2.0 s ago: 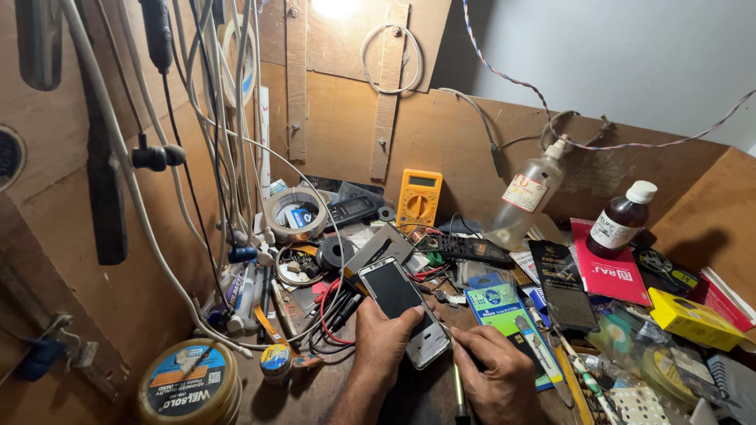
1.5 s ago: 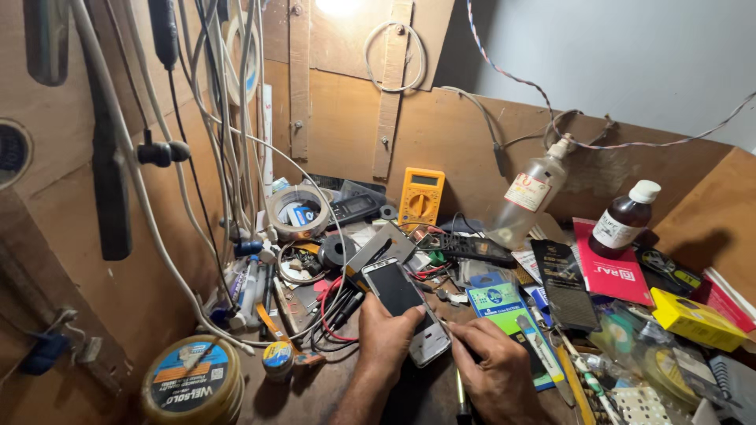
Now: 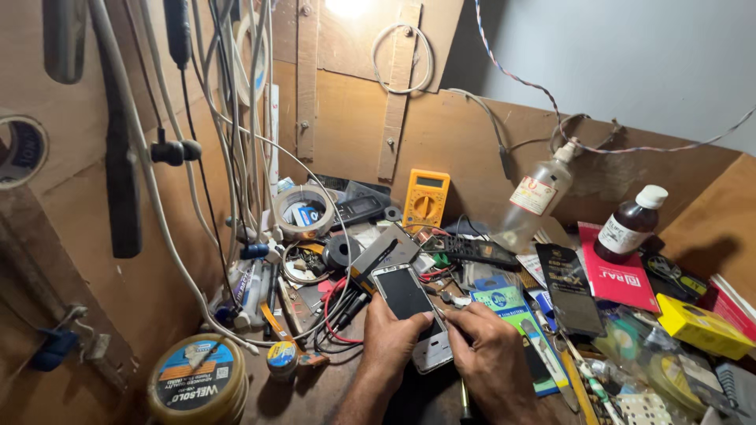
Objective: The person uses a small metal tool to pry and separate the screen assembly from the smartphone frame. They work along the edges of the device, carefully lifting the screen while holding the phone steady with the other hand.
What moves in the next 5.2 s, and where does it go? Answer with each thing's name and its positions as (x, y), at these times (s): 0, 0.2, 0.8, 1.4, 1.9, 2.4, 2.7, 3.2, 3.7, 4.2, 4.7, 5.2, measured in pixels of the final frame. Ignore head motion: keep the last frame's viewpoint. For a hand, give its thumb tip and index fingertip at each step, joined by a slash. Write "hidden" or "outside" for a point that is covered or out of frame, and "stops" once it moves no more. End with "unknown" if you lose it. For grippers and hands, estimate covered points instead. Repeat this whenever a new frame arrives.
white-framed smartphone: (412, 315) (414, 316) (416, 317) (416, 319) (417, 317) (419, 317) (420, 317) (418, 318) (421, 321) (422, 329) stops
small metal pry tool: (443, 314) (449, 327) (445, 317) (440, 303) (432, 284) (433, 281) (434, 278) (438, 288) (441, 293) stops
left hand: (429, 313)/(412, 289) (428, 315)/(414, 291) (430, 318)/(412, 286) (432, 320)/(414, 287) (432, 319)/(415, 286) (434, 318)/(419, 284) (435, 318)/(420, 286) (434, 319)/(419, 283) (423, 299)/(420, 289) (426, 310)/(401, 267) stops
right hand: (450, 328)/(448, 314) (458, 341)/(457, 325) (453, 329)/(449, 318) (443, 315)/(442, 310) (438, 292)/(434, 281) (438, 288)/(433, 278) (438, 284)/(435, 276) (441, 293)/(439, 283) (445, 302)/(444, 291) (442, 300)/(441, 292) (443, 305)/(440, 299) (440, 304)/(440, 300)

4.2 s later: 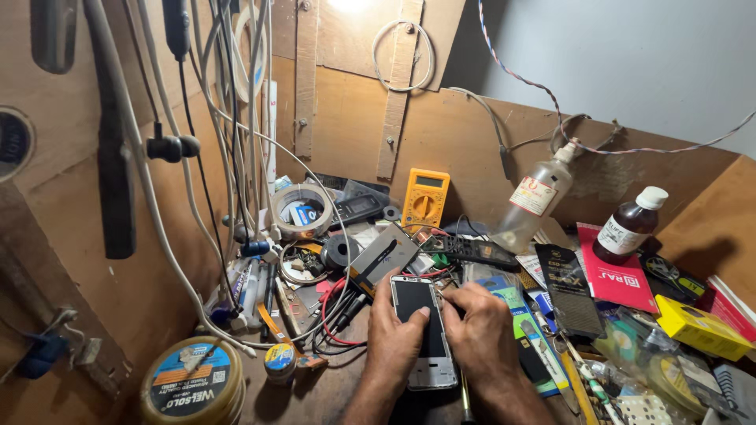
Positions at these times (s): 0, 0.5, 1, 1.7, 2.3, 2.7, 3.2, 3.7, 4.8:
small metal pry tool: (442, 295) (442, 299) (441, 298) (443, 299) (447, 291) (449, 290) (450, 289) (452, 288) (463, 291)
left hand: (427, 311)/(402, 267) (425, 310)/(400, 266) (424, 312)/(403, 269) (425, 309)/(403, 269) (426, 311)/(402, 271) (427, 313)/(406, 272) (429, 313)/(408, 271) (430, 316)/(422, 280) (431, 320)/(430, 279)
right hand: (444, 302)/(443, 293) (445, 307)/(441, 300) (441, 306)/(441, 302) (447, 310)/(445, 302) (451, 296)/(443, 291) (456, 300)/(447, 290) (454, 303)/(448, 292) (464, 305)/(454, 286) (464, 296)/(457, 288)

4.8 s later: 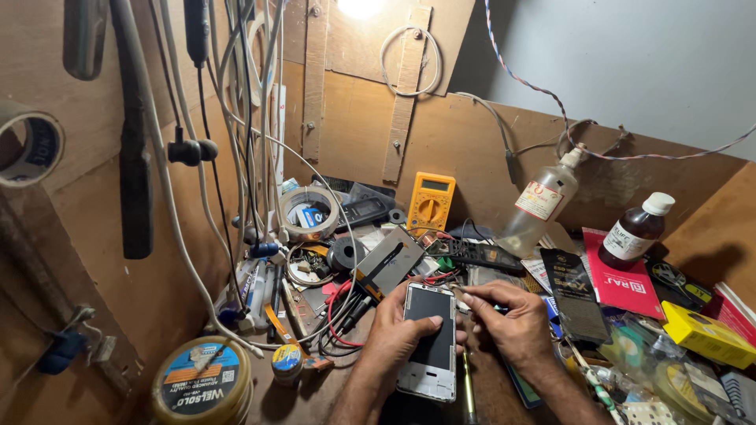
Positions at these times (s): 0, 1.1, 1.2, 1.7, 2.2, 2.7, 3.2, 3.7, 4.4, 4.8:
small metal pry tool: (468, 294) (463, 296) (462, 296) (466, 298) (467, 277) (470, 304) (461, 301) (462, 299) (468, 284) (482, 284)
left hand: (437, 323)/(435, 281) (437, 324)/(439, 287) (437, 324)/(440, 288) (437, 323)/(440, 291) (435, 324)/(436, 288) (437, 324)/(438, 293) (439, 325)/(444, 296) (436, 323)/(443, 297) (438, 323)/(440, 292) (439, 323)/(439, 292)

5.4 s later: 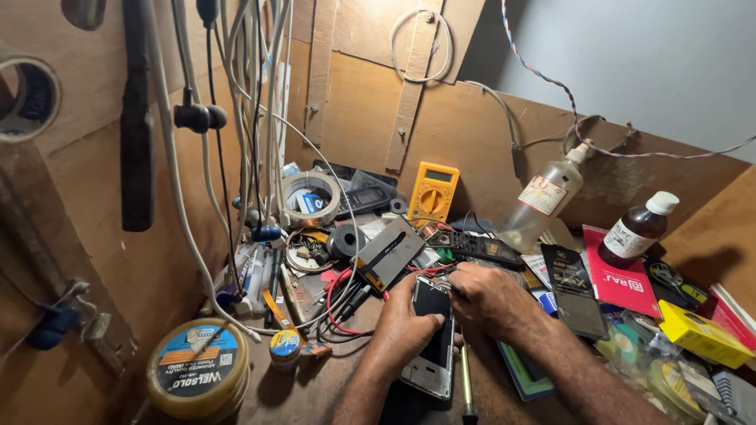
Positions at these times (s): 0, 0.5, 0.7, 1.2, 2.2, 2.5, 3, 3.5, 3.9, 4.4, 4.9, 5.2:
small metal pry tool: (446, 283) (448, 288) (474, 279) (463, 289) (499, 268) (477, 291) (468, 294) (464, 291) (464, 290) (466, 292) (461, 292) (460, 290)
left hand: (440, 319)/(429, 272) (438, 318)/(432, 274) (439, 319)/(432, 274) (441, 317)/(439, 284) (441, 315)/(441, 284) (441, 316)/(447, 291) stops
right hand: (454, 296)/(462, 293) (451, 301)/(459, 293) (463, 282)/(469, 279) (460, 296)/(463, 299) (481, 271)/(496, 290) (478, 297)/(473, 288) (471, 302)/(466, 290) (466, 300)/(461, 289) stops

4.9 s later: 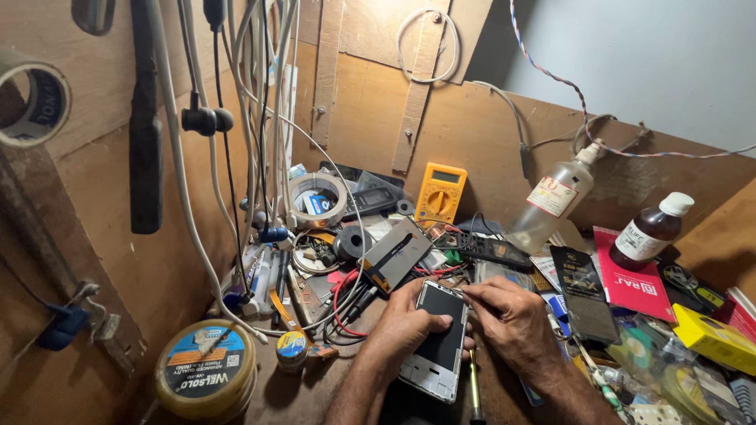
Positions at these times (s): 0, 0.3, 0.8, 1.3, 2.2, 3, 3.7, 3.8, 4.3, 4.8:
small metal pry tool: (465, 292) (465, 290) (461, 283) (468, 291) (461, 274) (458, 288) (467, 275) (497, 256) (474, 294) (469, 293)
right hand: (468, 302)/(463, 290) (466, 300)/(461, 287) (465, 293)/(461, 284) (465, 300)/(463, 288) (462, 283)/(460, 275) (451, 296)/(453, 290) (459, 282)/(469, 279) (480, 253)/(494, 275) (476, 301)/(471, 288) (470, 302)/(466, 290)

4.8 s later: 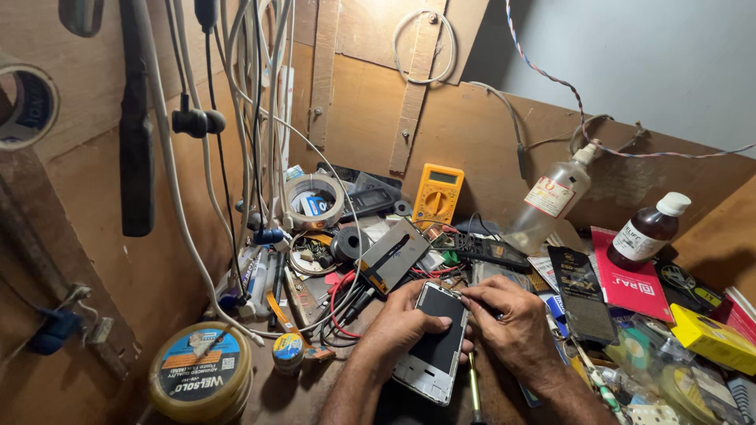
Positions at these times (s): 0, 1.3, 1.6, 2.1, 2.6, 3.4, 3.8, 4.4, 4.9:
small metal pry tool: (465, 294) (460, 290) (457, 291) (459, 295) (465, 299) (473, 309) (475, 309) (472, 327) (468, 336)
left hand: (446, 322)/(450, 293) (445, 323)/(451, 296) (445, 324)/(448, 295) (444, 326)/(448, 294) (443, 327)/(443, 291) (444, 325)/(434, 286) (445, 324)/(440, 287) (445, 323)/(437, 284) (443, 320)/(432, 279)
right hand: (467, 304)/(462, 292) (464, 297)/(460, 291) (461, 301)/(456, 290) (464, 307)/(454, 295) (469, 309)/(461, 297) (486, 316)/(480, 309) (479, 316)/(482, 312) (475, 331)/(474, 320) (469, 342)/(472, 337)

